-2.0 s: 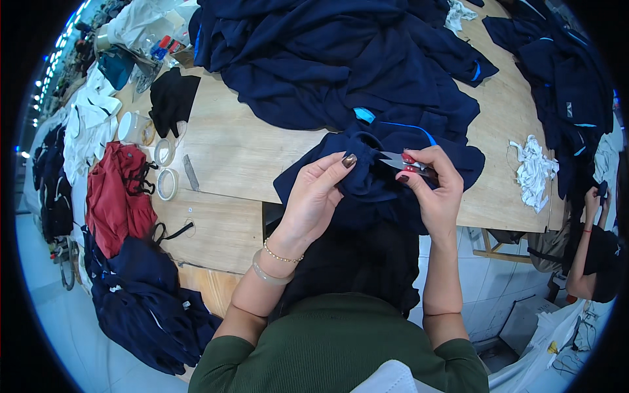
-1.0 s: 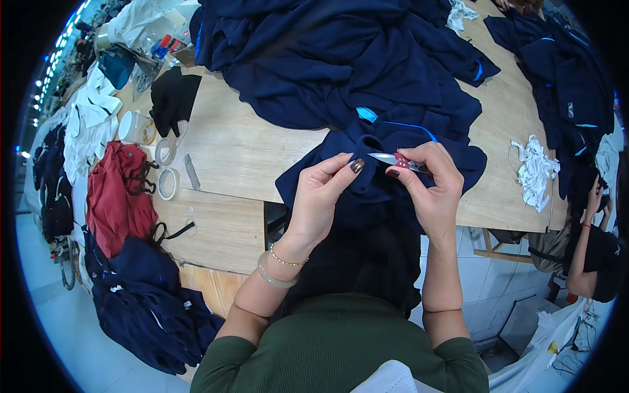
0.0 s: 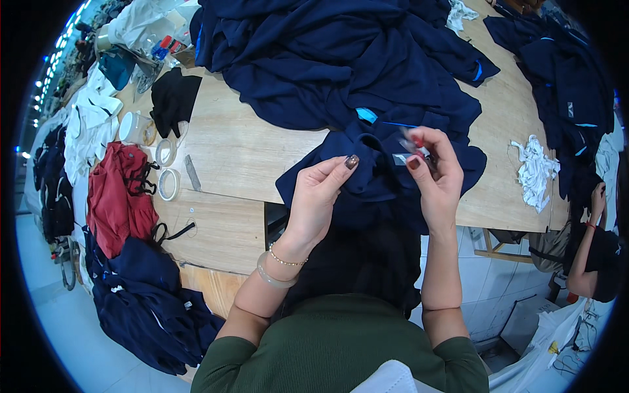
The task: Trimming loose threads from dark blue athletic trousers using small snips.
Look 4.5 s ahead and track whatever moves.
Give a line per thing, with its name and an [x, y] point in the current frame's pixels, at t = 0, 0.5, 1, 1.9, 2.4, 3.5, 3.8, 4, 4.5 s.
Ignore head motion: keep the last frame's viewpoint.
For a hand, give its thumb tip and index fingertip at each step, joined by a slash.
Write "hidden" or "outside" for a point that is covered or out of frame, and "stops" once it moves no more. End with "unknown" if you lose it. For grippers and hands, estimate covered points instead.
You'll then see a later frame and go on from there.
red-handled thread snips: [415, 147] [416, 143] [402, 152] [489, 168] [514, 157] [583, 148] [598, 146] [517, 133] [480, 211]
navy athletic trousers with blue stripe: [383, 182] [384, 181] [382, 183] [381, 174] [366, 153] [391, 166] [412, 140] [366, 140] [380, 150]
left hand: [350, 167]/[359, 159] [346, 160]/[360, 155] [349, 164]/[362, 158] [303, 156]/[302, 148] [246, 130]/[254, 119] unknown
right hand: [396, 162]/[412, 134] [410, 148]/[415, 132] [391, 164]/[400, 149] [469, 163]/[473, 160] [497, 152]/[493, 138] [592, 231]/[590, 201] [597, 139]/[588, 126] [510, 130]/[501, 126] [464, 214]/[468, 211]

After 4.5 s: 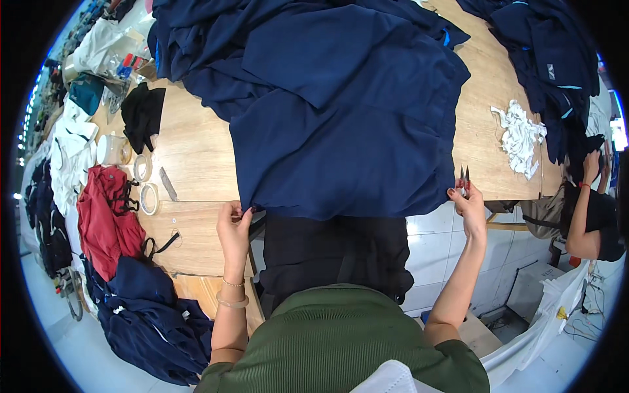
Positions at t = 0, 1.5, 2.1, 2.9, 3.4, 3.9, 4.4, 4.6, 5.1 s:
red-handled thread snips: [465, 184] [447, 145] [464, 154] [436, 166] [453, 178] [462, 167] [446, 181] [442, 180] [465, 173]
navy athletic trousers with blue stripe: [349, 133] [355, 111] [359, 112] [357, 112] [359, 111] [361, 114] [365, 113] [365, 114] [358, 111]
left hand: [251, 211]/[241, 207] [408, 181]/[410, 155] [401, 145]/[406, 147] [408, 143]/[407, 146] [390, 169]/[389, 166] [409, 171]/[410, 171] [418, 167]/[420, 167] [416, 168]/[420, 167] [390, 175]/[399, 158]
right hand: [448, 188]/[452, 185] [429, 151]/[432, 132] [457, 152]/[460, 145] [431, 171]/[441, 164] [444, 174]/[448, 174] [451, 168]/[453, 165] [438, 186]/[449, 177] [433, 185]/[444, 177] [461, 169]/[460, 172]

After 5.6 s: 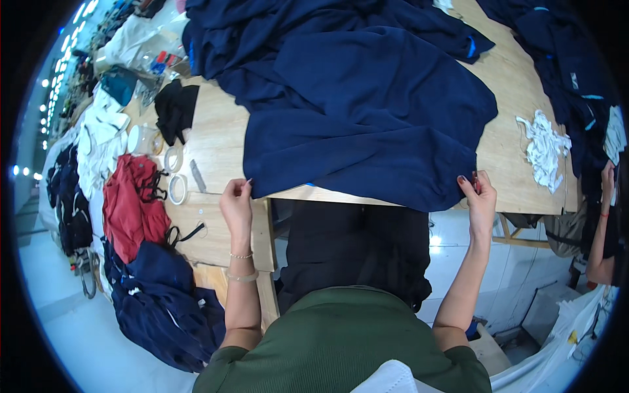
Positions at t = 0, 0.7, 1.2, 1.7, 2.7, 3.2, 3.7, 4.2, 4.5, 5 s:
red-handled thread snips: [475, 179] [486, 139] [485, 140] [490, 141] [384, 122] [479, 83] [523, 125] [467, 171] [372, 171] [433, 179]
navy athletic trousers with blue stripe: [369, 128] [369, 125] [369, 126] [373, 128] [369, 109] [375, 114] [394, 112] [402, 114] [399, 111] [389, 108]
left hand: [247, 182]/[244, 182] [229, 134]/[226, 136] [237, 135]/[235, 138] [253, 161]/[252, 148] [239, 117]/[305, 97] [337, 170]/[344, 148] [311, 141]/[308, 126] [328, 172]/[333, 156] [324, 163]/[336, 161] [332, 151]/[342, 147]
right hand: [460, 177]/[466, 185] [479, 135]/[479, 137] [476, 136]/[476, 142] [481, 137]/[479, 142] [358, 130]/[353, 108] [449, 77]/[451, 77] [504, 120]/[505, 117] [452, 172]/[451, 154] [370, 167]/[368, 151] [415, 183]/[430, 166]

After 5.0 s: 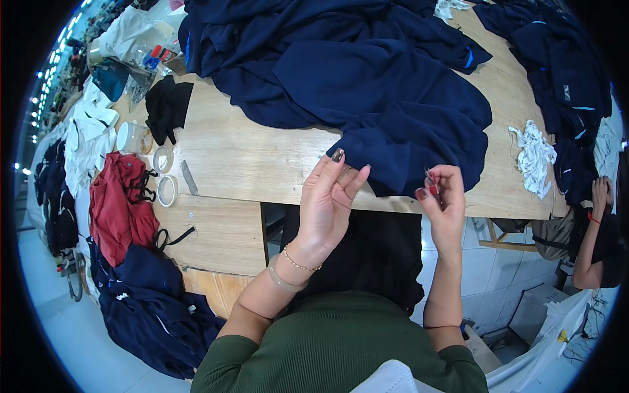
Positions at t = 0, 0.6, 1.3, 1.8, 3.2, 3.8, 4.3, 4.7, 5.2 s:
red-handled thread snips: [432, 187] [406, 172] [406, 173] [428, 161] [416, 167] [444, 160] [408, 159] [442, 113] [422, 140]
left hand: [334, 156]/[344, 153] [351, 165]/[365, 157] [350, 162]/[365, 162] [352, 163]/[365, 162] [357, 162]/[371, 166] [351, 165]/[367, 152] [341, 155]/[330, 134] [354, 166]/[365, 165] [341, 155]/[360, 149]
right hand: [415, 190]/[430, 174] [396, 182]/[414, 170] [398, 183]/[415, 169] [408, 174]/[423, 157] [408, 178]/[421, 156] [412, 176]/[434, 146] [393, 159]/[388, 159] [418, 114]/[411, 122] [411, 149]/[418, 133]

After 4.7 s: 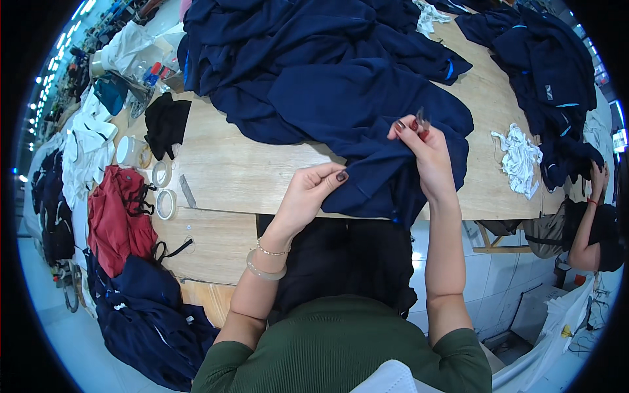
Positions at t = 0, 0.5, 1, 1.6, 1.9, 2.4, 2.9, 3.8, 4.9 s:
red-handled thread snips: [422, 124] [403, 150] [386, 162] [394, 164] [386, 165] [388, 164] [393, 168] [392, 226] [485, 188]
left hand: [343, 177]/[353, 175] [330, 166]/[347, 161] unknown
right hand: [399, 126]/[393, 134] [393, 158]/[400, 143] [373, 177]/[389, 150] [383, 175]/[395, 157] [375, 176]/[389, 157] [377, 173]/[390, 156] [381, 178]/[394, 160] [390, 221]/[397, 213] [476, 185]/[472, 184]

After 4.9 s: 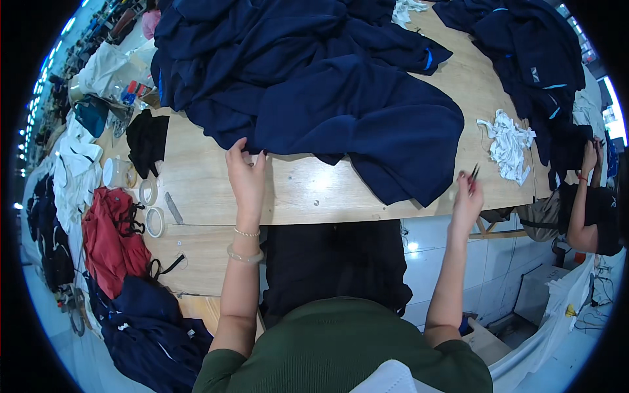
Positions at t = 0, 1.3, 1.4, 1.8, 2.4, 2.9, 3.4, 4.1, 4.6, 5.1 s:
red-handled thread snips: [473, 178] [480, 198] [467, 207] [400, 193] [525, 145] [604, 107] [541, 98] [468, 92] [573, 55] hidden
navy athletic trousers with blue stripe: [359, 128] [353, 176] [350, 180] [338, 194] [349, 297] [495, 126] [549, 75] [510, 74] [511, 44] [552, 147]
left hand: [260, 152]/[251, 141] [249, 206]/[247, 216] [255, 217]/[251, 226] [245, 284]/[238, 279] [251, 367]/[256, 366] [245, 214]/[254, 218] [255, 200]/[265, 204] [250, 193]/[258, 198] [264, 190]/[271, 192] [388, 83]/[397, 59]
right hand: [462, 175]/[459, 174] [470, 200]/[467, 206] [461, 210]/[459, 216] [398, 192]/[392, 166] [504, 319]/[497, 317] [589, 88]/[584, 85] [536, 91]/[533, 80] [461, 89]/[465, 86] unknown

